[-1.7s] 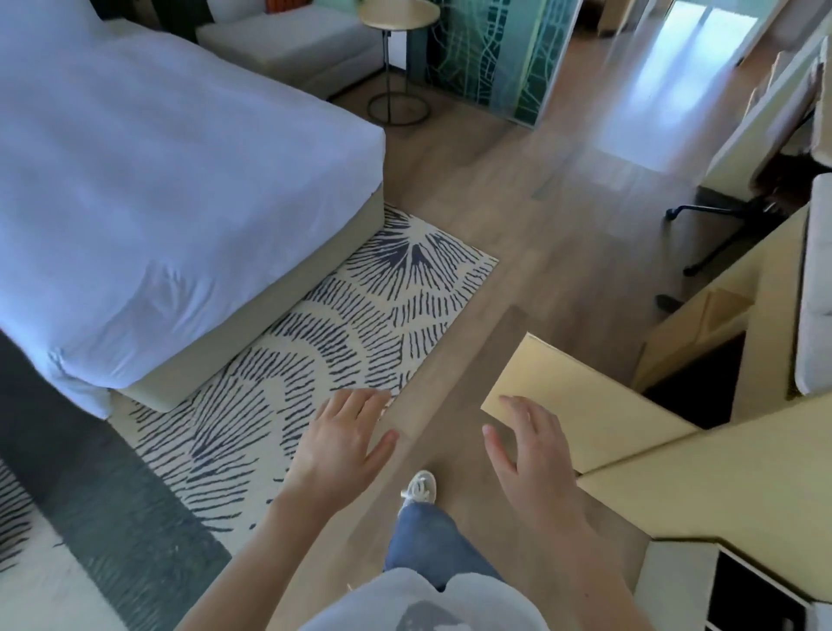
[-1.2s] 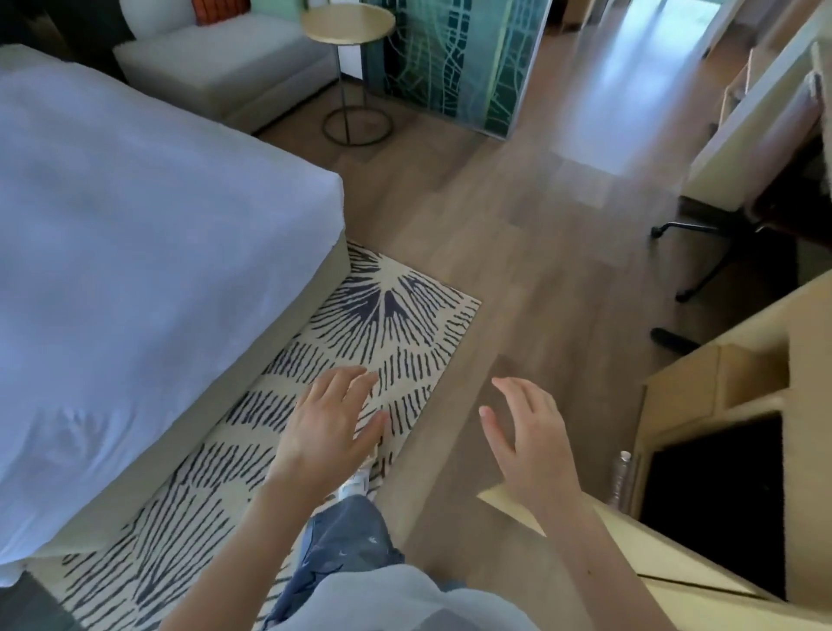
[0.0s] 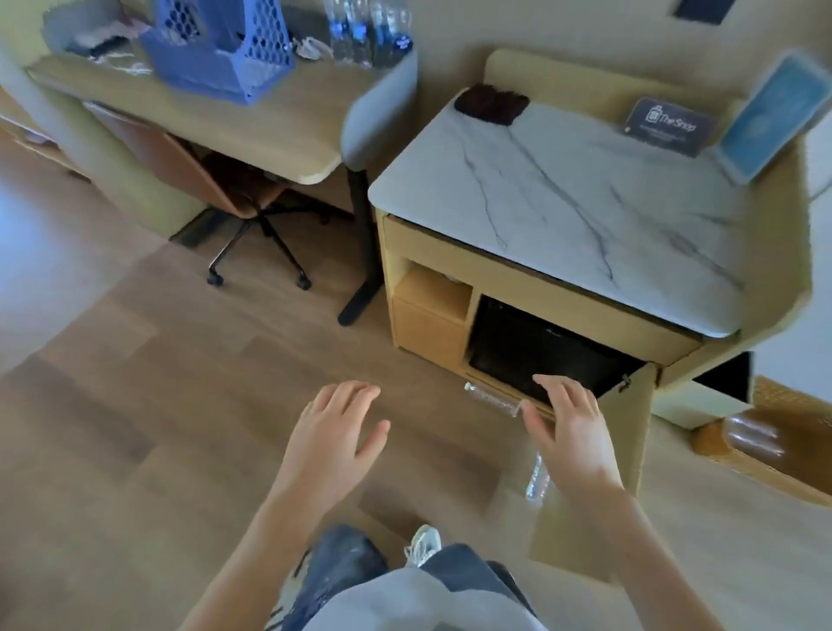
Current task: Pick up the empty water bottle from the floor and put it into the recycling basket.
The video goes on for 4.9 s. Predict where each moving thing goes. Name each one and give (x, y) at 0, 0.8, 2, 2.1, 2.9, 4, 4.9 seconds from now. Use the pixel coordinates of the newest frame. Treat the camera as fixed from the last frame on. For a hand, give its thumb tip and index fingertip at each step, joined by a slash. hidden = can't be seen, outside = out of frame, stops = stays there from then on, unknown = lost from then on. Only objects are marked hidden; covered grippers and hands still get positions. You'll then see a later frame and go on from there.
clear empty plastic bottle with white cap: (491, 398) (491, 398) (488, 400) (487, 402) (476, 411) (469, 418) (536, 262)
clear empty plastic bottle with white cap: (539, 476) (539, 476) (539, 476) (539, 476) (542, 471) (510, 449) (617, 337)
left hand: (382, 420)/(373, 394) (479, 403)/(486, 387) (490, 408)/(502, 397) (487, 410)/(501, 401) (484, 411)/(465, 405) (471, 423)/(465, 419) (535, 286)/(535, 268)
right hand: (529, 404)/(536, 382) (533, 441)/(547, 434) (529, 473)/(540, 460) (528, 471)/(537, 458) (527, 465)/(545, 460) (498, 445)/(521, 442) (590, 329)/(651, 325)

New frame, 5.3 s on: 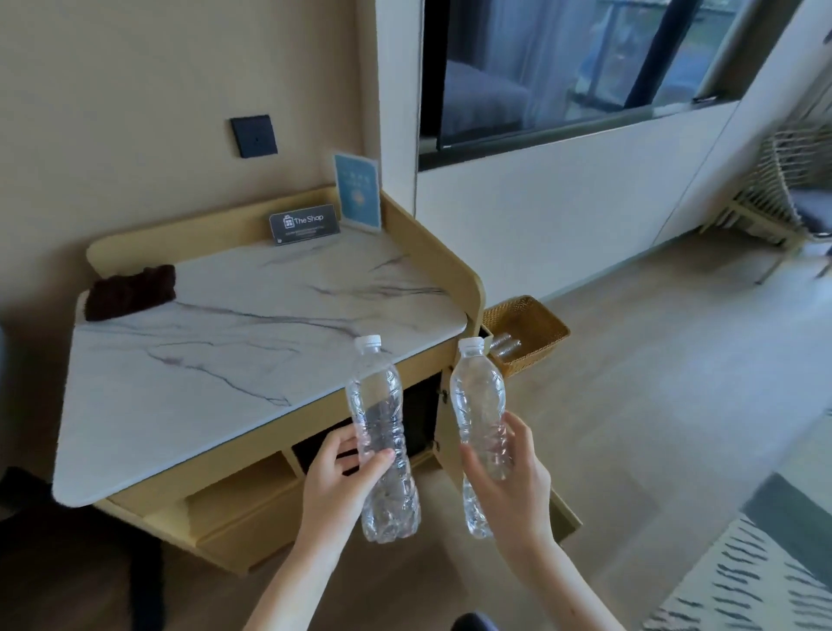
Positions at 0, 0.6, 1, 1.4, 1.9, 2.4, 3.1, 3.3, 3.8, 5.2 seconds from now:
clear empty plastic bottle with white cap: (381, 440) (748, 498) outside outside outside outside (702, 177) (667, 191) (611, 210) (533, 348)
clear empty plastic bottle with white cap: (481, 436) outside outside outside outside outside (721, 166) (681, 166) (591, 184) (521, 332)
left hand: (393, 454)/(375, 431) (765, 521)/(730, 479) outside outside outside outside (715, 172)/(688, 182) (675, 187)/(658, 194) (615, 203)/(609, 216) (534, 342)/(535, 354)
right hand: (462, 451)/(497, 415) outside outside outside outside outside (723, 173)/(721, 161) (683, 173)/(678, 160) (596, 189)/(581, 180) (529, 334)/(517, 332)

